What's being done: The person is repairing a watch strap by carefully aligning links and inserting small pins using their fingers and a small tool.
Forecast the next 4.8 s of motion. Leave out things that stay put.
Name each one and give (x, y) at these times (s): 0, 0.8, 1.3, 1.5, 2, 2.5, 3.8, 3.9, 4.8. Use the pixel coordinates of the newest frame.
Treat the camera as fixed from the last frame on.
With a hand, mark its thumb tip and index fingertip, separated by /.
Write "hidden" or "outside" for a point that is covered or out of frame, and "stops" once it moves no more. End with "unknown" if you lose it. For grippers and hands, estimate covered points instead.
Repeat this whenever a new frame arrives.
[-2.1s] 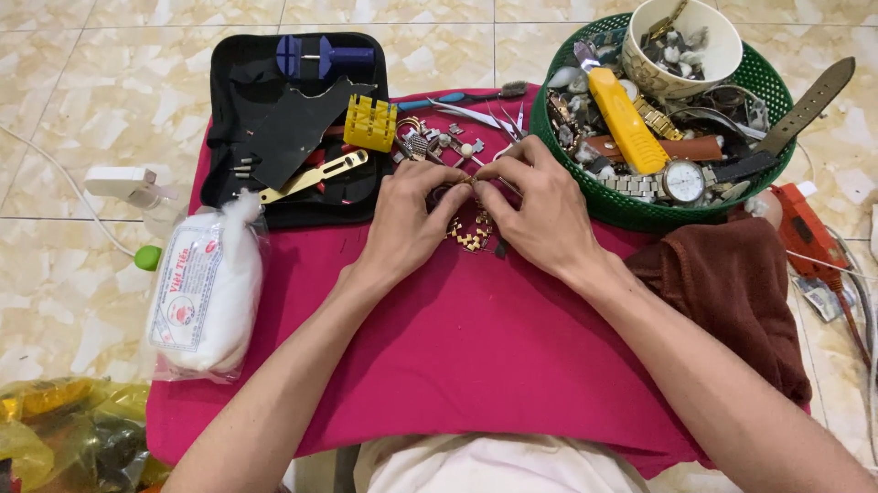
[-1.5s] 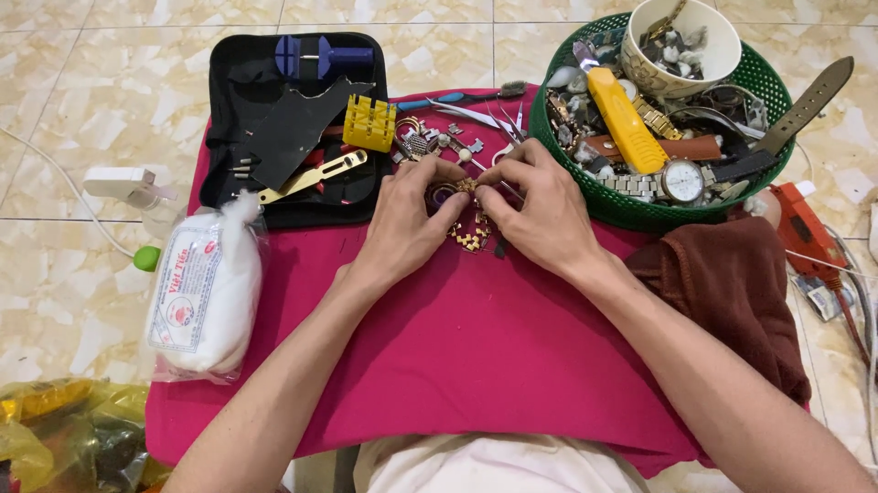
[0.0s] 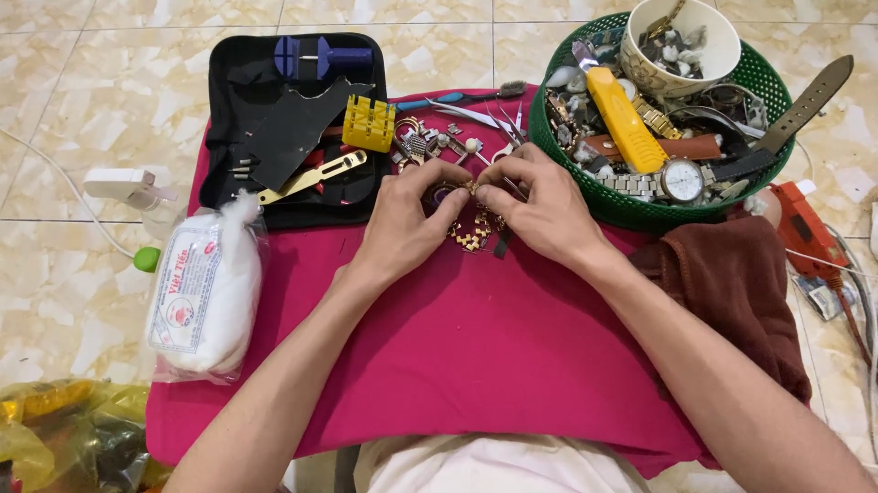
small watchmaker's hammer: (483, 157) (478, 161) (475, 168) (476, 166) (482, 170) (484, 172) (483, 177) (484, 175) (483, 185)
left hand: (460, 195)/(474, 180) (459, 196)/(465, 190) (458, 200)/(465, 192) (459, 197)/(464, 187) (460, 194)/(457, 184) (457, 182)/(455, 167) (453, 192)/(457, 182) (456, 196)/(459, 185) (454, 208)/(457, 197)
right hand: (487, 195)/(482, 188) (482, 196)/(479, 188) (481, 199)/(476, 193) (482, 197)/(477, 188) (504, 182)/(496, 173) (505, 183)/(493, 175) (498, 189)/(500, 184) (502, 185)/(506, 181) (510, 190)/(501, 193)

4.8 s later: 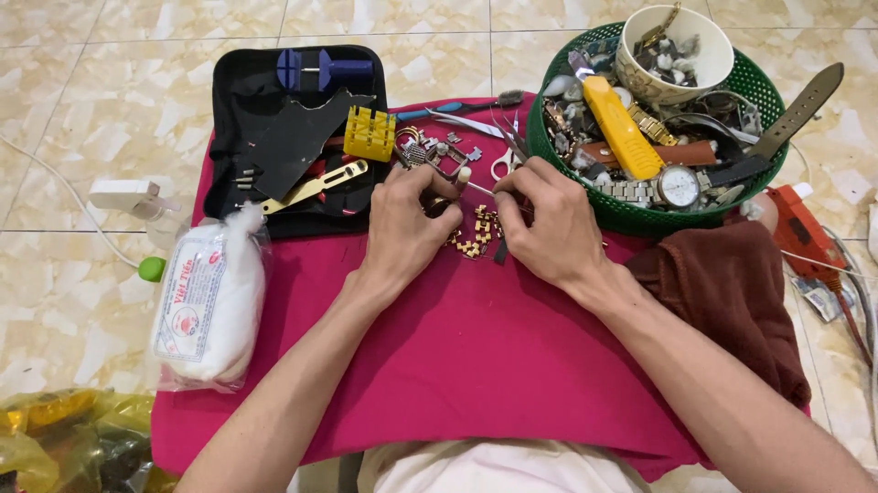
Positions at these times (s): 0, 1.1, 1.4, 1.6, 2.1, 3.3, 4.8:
small watchmaker's hammer: (480, 188) (487, 177) (488, 174) (490, 175) (483, 189) (502, 166) (482, 192)
left hand: (451, 210)/(454, 199) (453, 209)/(448, 182) (452, 208)/(446, 182) (454, 208)/(448, 182) (453, 208)/(449, 188) (453, 208)/(450, 196) (453, 211)/(450, 198)
right hand: (507, 192)/(498, 195) (511, 181)/(504, 185) (511, 181)/(504, 184) (514, 179)/(507, 184) (503, 198)/(501, 199) (523, 175)/(515, 180) (498, 201)/(500, 198)

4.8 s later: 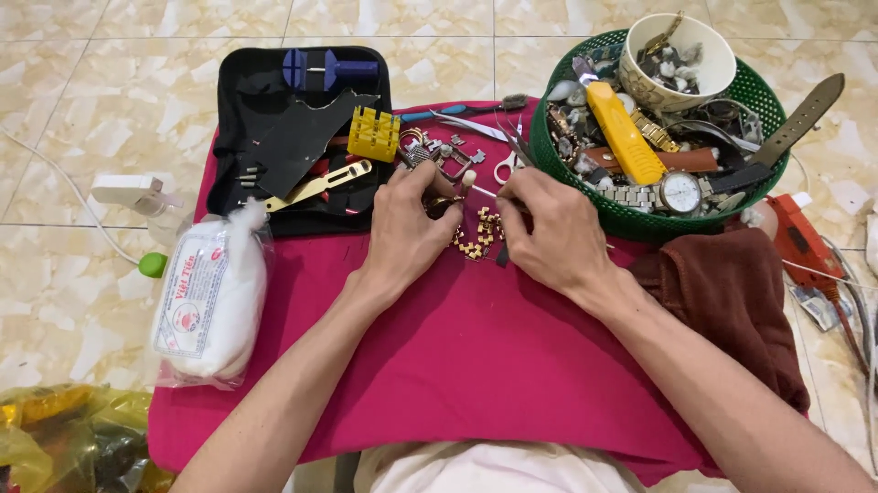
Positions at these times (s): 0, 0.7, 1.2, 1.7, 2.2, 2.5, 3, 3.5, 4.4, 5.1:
small watchmaker's hammer: (484, 192) (486, 184) (498, 167) stops
left hand: (455, 210)/(452, 197) (452, 208)/(451, 195) (455, 205)/(452, 192) (457, 192)/(454, 178) (458, 192)/(460, 174) (458, 192)/(454, 166) (450, 197)/(451, 167) (454, 197)/(458, 179) (455, 202)/(456, 189) (459, 200)/(450, 186)
right hand: (500, 201)/(502, 197) (503, 193)/(502, 194) (517, 175)/(511, 181) (518, 175)/(510, 168) (515, 186)/(506, 174) (513, 185)/(506, 176) (518, 186)/(508, 177) (518, 184)/(512, 177) (523, 178)/(514, 174) (524, 183)/(519, 182)

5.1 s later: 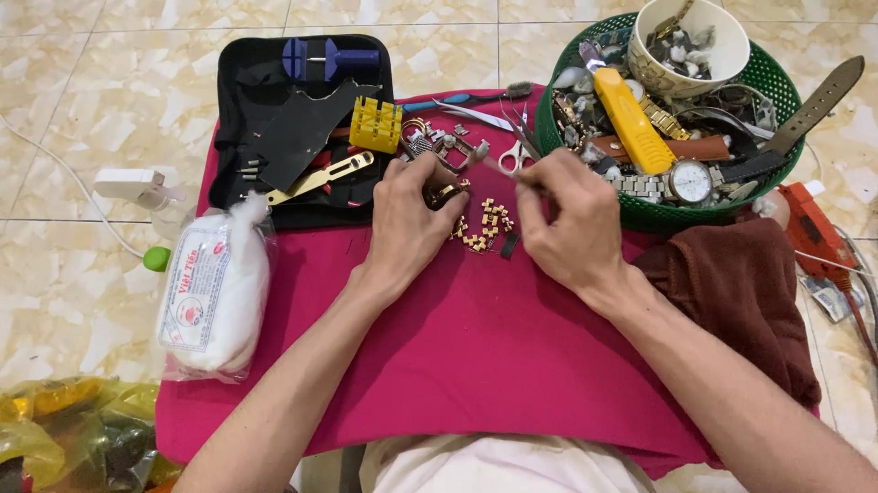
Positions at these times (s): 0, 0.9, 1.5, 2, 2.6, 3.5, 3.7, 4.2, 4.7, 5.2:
small watchmaker's hammer: (495, 167) (492, 175) (492, 181) (507, 150) (497, 164) (493, 174) (498, 163) (490, 175) (510, 149) (497, 163)
right hand: (525, 182)/(520, 181) (520, 189)/(511, 191) (517, 197)/(509, 194) (530, 171)/(521, 170) (519, 181)/(513, 175) (521, 187)/(506, 188) (524, 180)/(509, 179) (517, 191)/(505, 189) (530, 165)/(519, 160) (522, 181)/(506, 182)

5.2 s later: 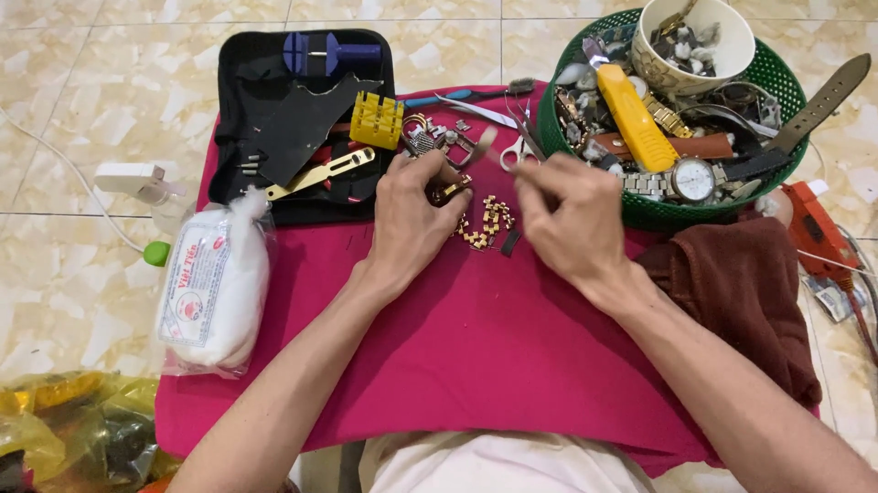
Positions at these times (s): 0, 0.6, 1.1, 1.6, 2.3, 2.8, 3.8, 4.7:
gold wristwatch: (447, 190) (443, 189) (446, 171) (447, 171) (445, 174) (445, 172) (449, 178) (445, 188)
small watchmaker's hammer: (499, 159) (500, 159) (515, 180) (502, 208) (502, 208) (502, 208) (502, 208) (491, 168)
left hand: (465, 197)/(459, 185) (462, 191)/(463, 177) (467, 171)/(462, 150) (458, 178)/(456, 150) (460, 178)/(457, 157) (461, 178)/(454, 159) (462, 188)/(471, 165) (457, 192)/(458, 179)
right hand: (524, 178)/(509, 178) (525, 181)/(512, 164) (491, 179)/(474, 152) (475, 171)/(463, 156) (472, 178)/(462, 160) (473, 178)/(470, 171) (477, 177)/(465, 170) (509, 179)/(512, 174)

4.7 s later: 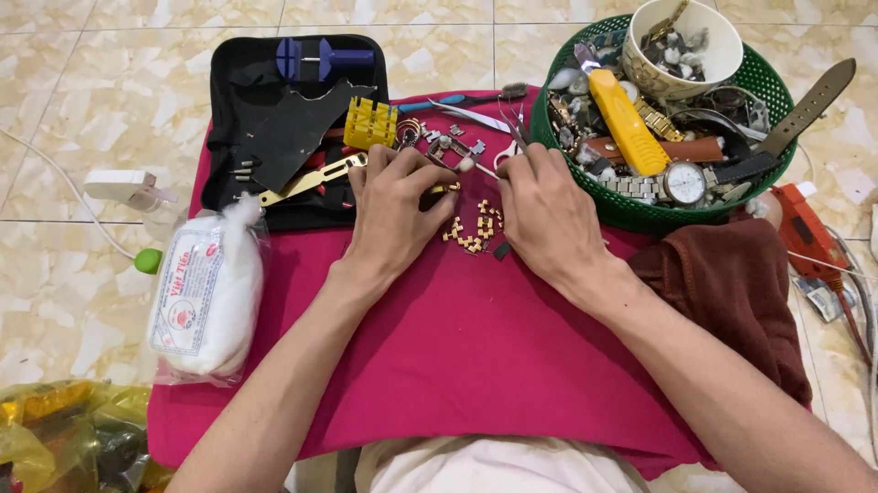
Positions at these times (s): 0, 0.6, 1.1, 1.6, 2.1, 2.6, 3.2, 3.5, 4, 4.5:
right hand: (504, 181)/(506, 176) (505, 174)/(498, 176) (504, 170)/(492, 173) (514, 175)/(498, 175) (520, 170)/(499, 161) (509, 173)/(492, 168) (500, 183)/(483, 184) stops

